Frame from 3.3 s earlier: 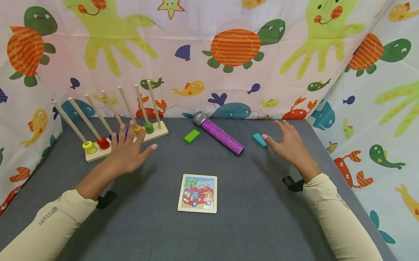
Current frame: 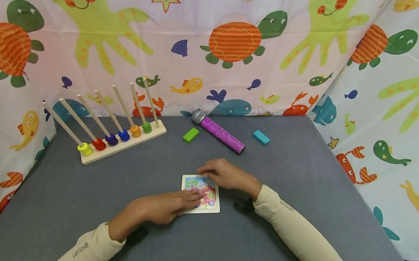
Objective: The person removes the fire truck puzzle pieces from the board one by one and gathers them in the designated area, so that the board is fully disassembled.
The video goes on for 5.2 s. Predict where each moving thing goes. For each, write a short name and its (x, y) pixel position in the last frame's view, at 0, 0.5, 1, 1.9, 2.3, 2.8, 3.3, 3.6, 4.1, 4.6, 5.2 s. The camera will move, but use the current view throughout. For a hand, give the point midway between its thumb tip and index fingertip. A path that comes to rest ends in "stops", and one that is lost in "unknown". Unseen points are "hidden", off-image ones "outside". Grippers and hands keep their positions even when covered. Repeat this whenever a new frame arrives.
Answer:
blue and green corner puzzle piece: (190, 182) (190, 182) (190, 182) (190, 182) (189, 180) (190, 179) (202, 175) (207, 172) (222, 168) (226, 169) (228, 169)
right hand: (203, 173) (197, 173) (193, 176) (190, 175) (190, 175) (191, 176) (202, 169) (208, 167) (222, 163) (226, 163) (228, 163)

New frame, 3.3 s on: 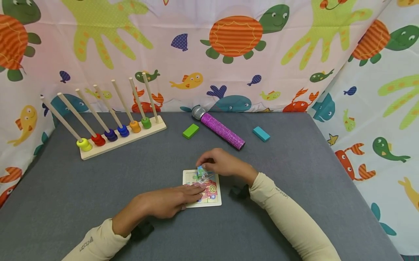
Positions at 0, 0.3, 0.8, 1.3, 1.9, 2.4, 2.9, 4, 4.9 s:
blue and green corner puzzle piece: (202, 171) (207, 168) (222, 164) (226, 165) stops
right hand: (202, 166) (208, 163) (222, 159) (226, 159) (228, 160) (213, 166) (200, 174) (198, 171) (205, 170)

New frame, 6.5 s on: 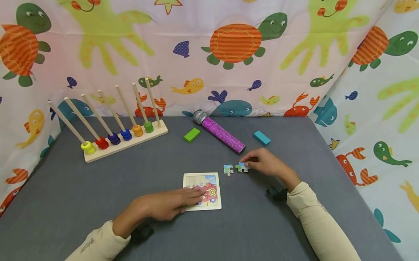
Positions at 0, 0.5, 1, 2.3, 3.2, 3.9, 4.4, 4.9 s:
right hand: (244, 163) (244, 164) (234, 165) (208, 179) (208, 179) (209, 181) (210, 182) (210, 176)

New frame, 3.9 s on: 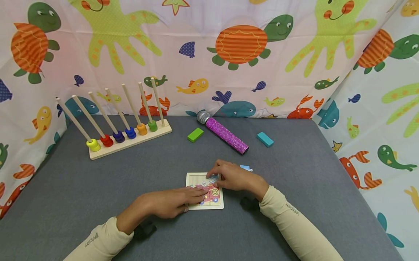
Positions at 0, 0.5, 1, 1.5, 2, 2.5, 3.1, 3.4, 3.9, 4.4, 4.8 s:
blue corner puzzle piece with red tab: (213, 179) (213, 178) (213, 178) (220, 173) (239, 169) (255, 167) (258, 170) stops
right hand: (212, 181) (213, 182) (213, 176) (220, 170) (239, 164) (254, 163) (258, 165) (260, 165) (260, 163) (252, 162) (234, 168)

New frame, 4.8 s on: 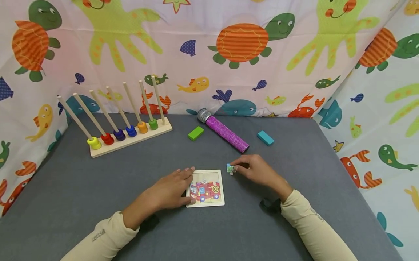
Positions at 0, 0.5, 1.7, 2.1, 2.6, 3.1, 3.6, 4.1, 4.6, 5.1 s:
red truck-front puzzle piece: (194, 188) (194, 188) (194, 188) (196, 188) (203, 185) (219, 178) (228, 177) (233, 180) stops
right hand: (234, 167) (214, 177) (201, 183) (199, 184) (203, 178) (220, 173) (228, 172) (233, 174) stops

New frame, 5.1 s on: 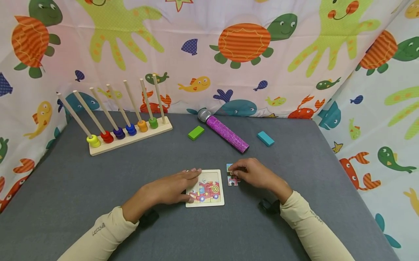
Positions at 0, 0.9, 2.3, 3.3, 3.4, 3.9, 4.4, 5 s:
red truck-center puzzle piece: (205, 188) (205, 188) (205, 188) (211, 181) (215, 181) (230, 177) (244, 176) (247, 179)
right hand: (232, 171) (209, 178) (205, 183) (211, 175) (214, 173) (228, 170) (244, 170) (246, 173)

